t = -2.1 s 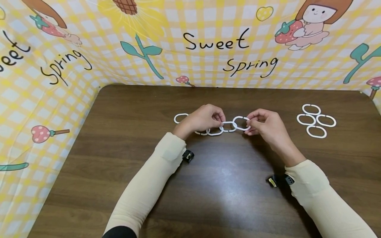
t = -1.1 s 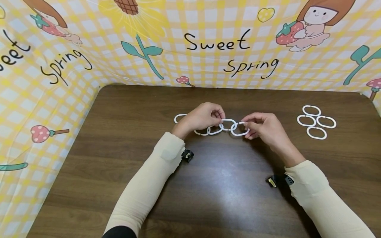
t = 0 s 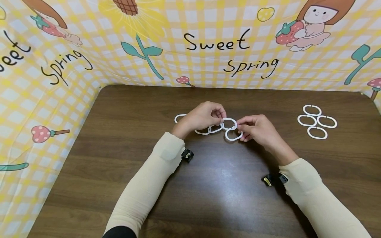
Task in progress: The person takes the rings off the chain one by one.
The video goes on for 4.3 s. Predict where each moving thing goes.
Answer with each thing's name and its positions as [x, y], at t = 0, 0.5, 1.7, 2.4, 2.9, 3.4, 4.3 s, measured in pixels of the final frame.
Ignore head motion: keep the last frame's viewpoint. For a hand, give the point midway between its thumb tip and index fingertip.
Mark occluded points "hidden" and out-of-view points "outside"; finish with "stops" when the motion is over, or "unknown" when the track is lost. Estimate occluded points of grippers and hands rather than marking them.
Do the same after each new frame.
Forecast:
white plastic C-ring: [234, 134] [233, 135] [233, 134] [232, 132] [232, 134] [245, 134] [303, 130]
right hand: [230, 126] [229, 127] [229, 130] [231, 131] [229, 132] [242, 131] [300, 126]

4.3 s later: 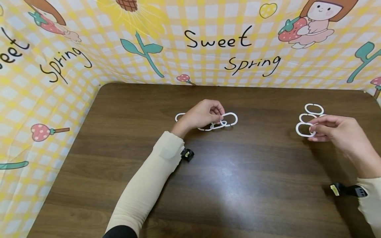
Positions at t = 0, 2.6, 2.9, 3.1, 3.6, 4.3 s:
white plastic C-ring: [305, 130] hidden [339, 134] stops

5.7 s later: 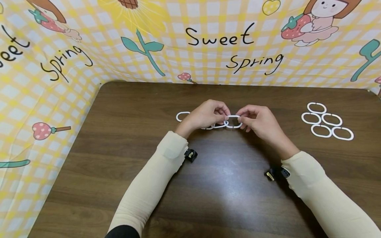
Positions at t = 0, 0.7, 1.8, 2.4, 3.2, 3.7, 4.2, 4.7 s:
left hand: [221, 117] [214, 118] [214, 121] [214, 120] [214, 117] stops

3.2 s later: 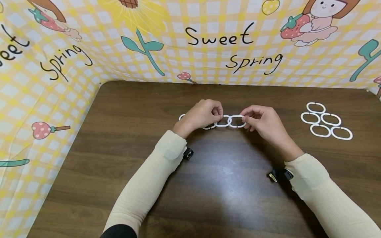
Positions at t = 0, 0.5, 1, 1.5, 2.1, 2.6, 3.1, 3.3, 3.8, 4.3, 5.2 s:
white plastic C-ring: [237, 121] [238, 121] [238, 121] [235, 119] [231, 116] [230, 116] [230, 115] [230, 115] [237, 114] [259, 114] [297, 124]
right hand: [234, 118] [236, 118] [236, 118] [233, 116] [230, 115] [228, 114] [228, 113] [229, 113] [237, 112] [257, 112] [293, 120]

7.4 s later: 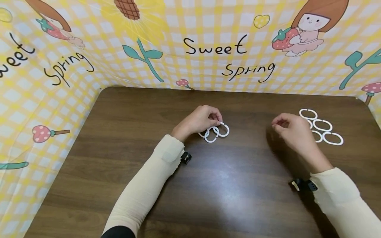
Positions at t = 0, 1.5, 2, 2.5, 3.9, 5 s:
right hand: [265, 125] [223, 126] [222, 126] [223, 126] [227, 124] [224, 129]

